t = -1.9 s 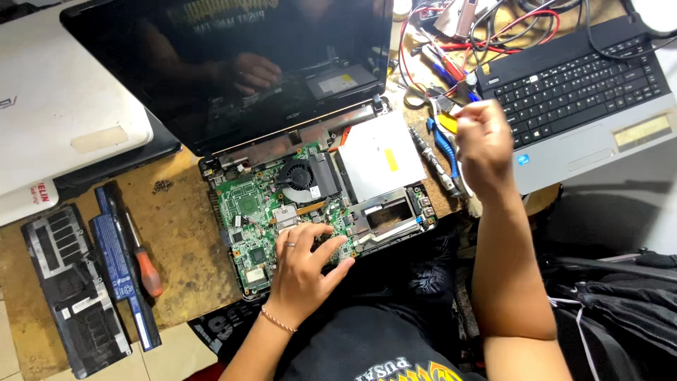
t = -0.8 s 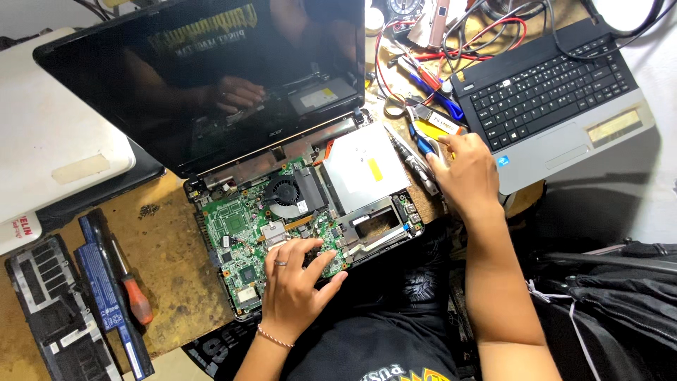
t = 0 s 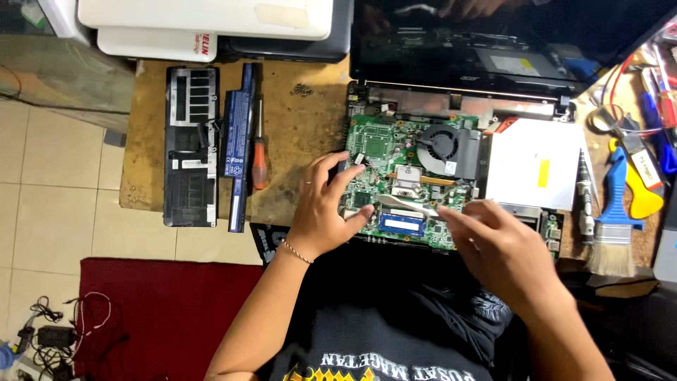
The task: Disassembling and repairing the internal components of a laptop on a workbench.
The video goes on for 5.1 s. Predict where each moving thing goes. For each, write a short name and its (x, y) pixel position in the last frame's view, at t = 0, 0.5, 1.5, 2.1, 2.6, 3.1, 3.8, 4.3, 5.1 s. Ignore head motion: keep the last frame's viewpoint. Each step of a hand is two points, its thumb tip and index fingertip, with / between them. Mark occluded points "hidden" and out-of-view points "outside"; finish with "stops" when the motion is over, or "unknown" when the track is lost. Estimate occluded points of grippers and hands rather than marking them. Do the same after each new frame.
white toothbrush: (415, 206) (397, 188) (396, 198) (380, 190) (396, 198) (392, 184) (382, 196) (398, 203) (488, 168)
left hand: (369, 205)/(361, 168) (368, 211)/(360, 169) (366, 207)/(358, 170) (367, 210)/(359, 169) (366, 210)/(358, 170) (367, 207)/(362, 155) (366, 210)/(355, 167) (371, 218)/(353, 170) (363, 231)/(355, 170)
right hand: (454, 230)/(442, 211) (431, 212)/(428, 213) (439, 209)/(419, 196) (420, 203)/(405, 198) (435, 213)/(422, 209) (418, 216)/(411, 191) (414, 223)/(414, 219) (437, 212)/(425, 211) (507, 209)/(502, 183)

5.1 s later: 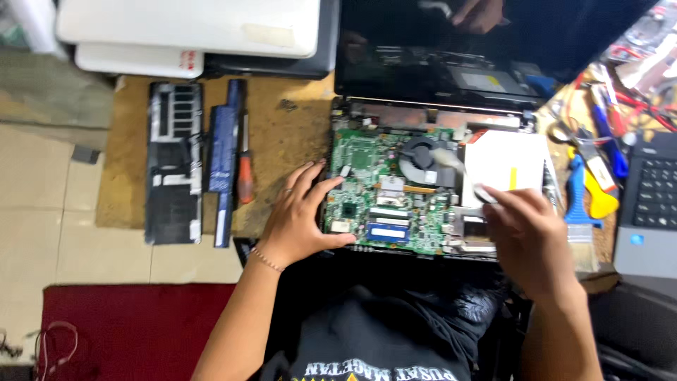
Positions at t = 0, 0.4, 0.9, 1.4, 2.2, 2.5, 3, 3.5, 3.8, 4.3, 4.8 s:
white toothbrush: (465, 175) (622, 225) (607, 208) (592, 192) stops
black and silver precision screwdriver: (551, 188) (551, 188) (562, 181) (560, 186) (557, 214) (426, 234) (361, 208) (359, 213) (358, 213) hidden hidden
left hand: (351, 239)/(341, 180) (349, 240)/(343, 183) (349, 226)/(341, 179) (349, 221)/(340, 179) (321, 212)/(324, 206) (311, 208)/(317, 212) (326, 226)/(321, 211) (326, 225)/(326, 220) stops
right hand: (485, 212)/(479, 188) (618, 239)/(622, 227) (566, 194)/(566, 200) (551, 187)/(555, 187) (566, 213)/(553, 207) (452, 253)/(439, 222) (387, 219)/(383, 202) (366, 218)/(377, 207) (365, 219)/(371, 204) (338, 224)/(346, 217) (346, 229)/(344, 221)

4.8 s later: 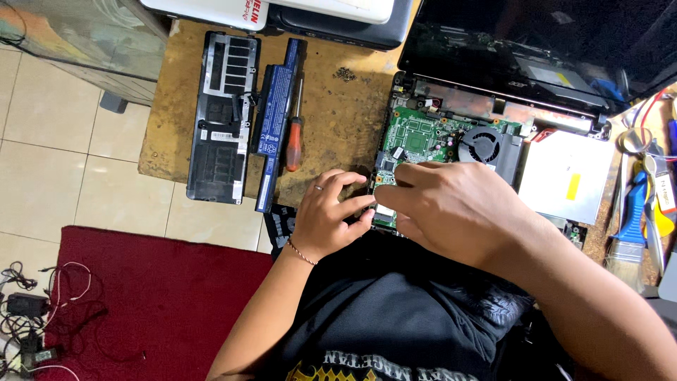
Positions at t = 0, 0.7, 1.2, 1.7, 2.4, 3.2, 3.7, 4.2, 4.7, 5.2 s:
black and silver precision screwdriver: hidden hidden hidden hidden hidden hidden hidden hidden (430, 198) (461, 179)
left hand: (370, 208)/(374, 199) (371, 206)/(376, 197) (371, 208)/(376, 199) (371, 207)/(375, 197) (369, 209)/(369, 197) (371, 206)/(372, 196) (374, 204)/(376, 196) (376, 205)/(379, 197) (377, 202)/(378, 197) (338, 155)/(336, 155)
right hand: (400, 213)/(399, 205) (403, 214)/(403, 205) (402, 212)/(406, 203) (400, 210)/(403, 198) (394, 214)/(393, 219) (402, 207)/(396, 204) (411, 209)/(407, 205) (408, 215)/(410, 204) (424, 204)/(428, 191) (455, 198)/(456, 164)

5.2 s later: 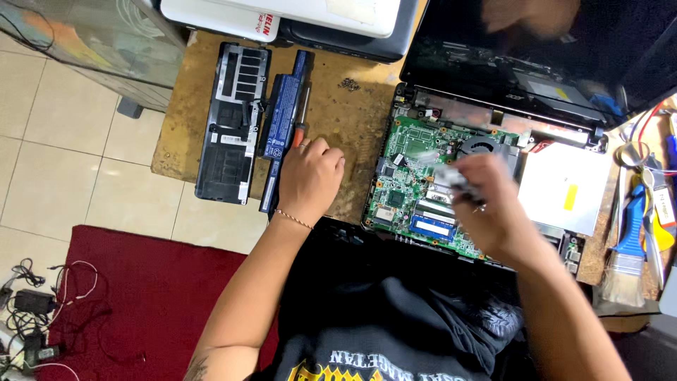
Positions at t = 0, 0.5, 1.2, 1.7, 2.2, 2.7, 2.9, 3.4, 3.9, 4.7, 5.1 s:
white toothbrush: (651, 225) (651, 225) (651, 225) (651, 225) (651, 225) (653, 226) (657, 216) outside outside (598, 212) (474, 250)
black and silver precision screwdriver: (457, 184) (387, 209) (444, 205) (615, 224) (608, 224) (600, 235) stops
small wireless card with white label: (384, 214) (396, 212) (413, 210) (461, 212) (460, 213) (443, 220) (435, 212) (441, 199) (422, 199) (434, 202) (433, 218)
left hand: (340, 160)/(339, 160) (342, 178)/(341, 176) (416, 215)/(416, 199) (464, 224)/(471, 220) (461, 230)/(468, 222) (440, 228)/(447, 214) (435, 219)/(439, 211) (429, 210)/(435, 200) (419, 206)/(421, 197) (431, 208)/(435, 197) (430, 221)/(431, 209)
right hand: (451, 203)/(452, 169) (399, 217)/(392, 204) (433, 211)/(432, 208) (605, 245)/(599, 245) (596, 238)/(601, 235) (646, 238)/(659, 232) (660, 241)/(658, 238) outside outside (610, 240)/(576, 226) (480, 279)/(479, 258)

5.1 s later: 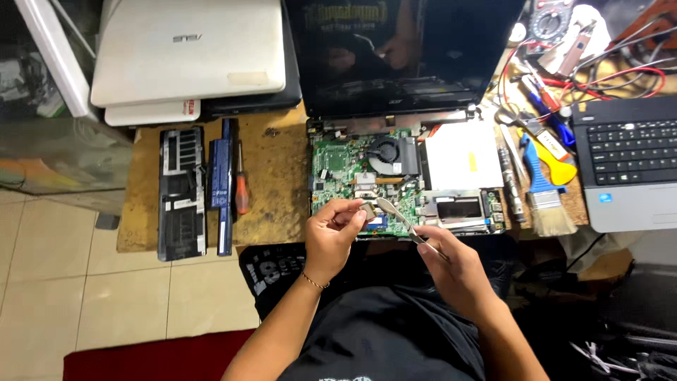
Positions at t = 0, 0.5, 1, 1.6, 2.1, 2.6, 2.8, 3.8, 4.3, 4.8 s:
white toothbrush: (408, 226) (396, 230) (396, 228) (396, 233) (393, 232) (396, 233) (409, 225) (402, 223) (415, 221) (420, 218)
small wireless card with white label: (367, 211) (368, 220) (363, 217) (363, 222) (358, 218) (348, 212) (356, 215) (359, 222) (382, 236) (391, 247)
left hand: (362, 213)/(361, 203) (361, 221)/(359, 212) (359, 220)/(357, 211) (354, 223)/(353, 215) (354, 224)/(351, 215) (346, 218)/(341, 211) (352, 221)/(348, 212) (358, 229)/(348, 213) (377, 245)/(382, 247) (391, 256)/(382, 257)
right hand: (423, 249)/(416, 232) (412, 251)/(401, 230) (412, 250)/(401, 229) (413, 253)/(402, 232) (411, 255)/(401, 233) (420, 255)/(410, 235) (425, 250)/(418, 231) (417, 249)/(412, 230) (395, 257)/(391, 251) (396, 248)/(398, 245)

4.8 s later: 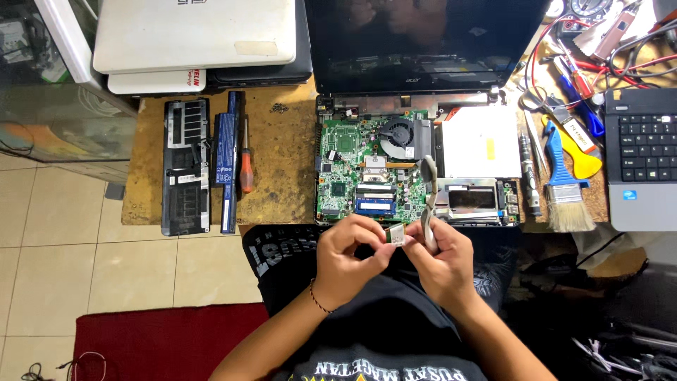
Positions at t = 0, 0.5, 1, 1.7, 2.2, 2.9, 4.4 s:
white toothbrush: (428, 206) (404, 217) (404, 219) (399, 220) (397, 221) (398, 221) (428, 215)
small wireless card with white label: (396, 235) (365, 215) (361, 212) (363, 212) (364, 207) (365, 209) (355, 204)
left hand: (396, 245)/(386, 245) (369, 221)/(360, 213) (364, 218)/(356, 212) (365, 217)/(356, 213) (367, 216)/(359, 209) (365, 216)/(358, 209) (358, 209)/(351, 200)
right hand: (401, 237)/(404, 233) (415, 241)/(409, 226) (412, 243)/(408, 225) (411, 242)/(408, 223) (410, 241)/(407, 223) (410, 241)/(408, 221) (426, 232)/(416, 219)

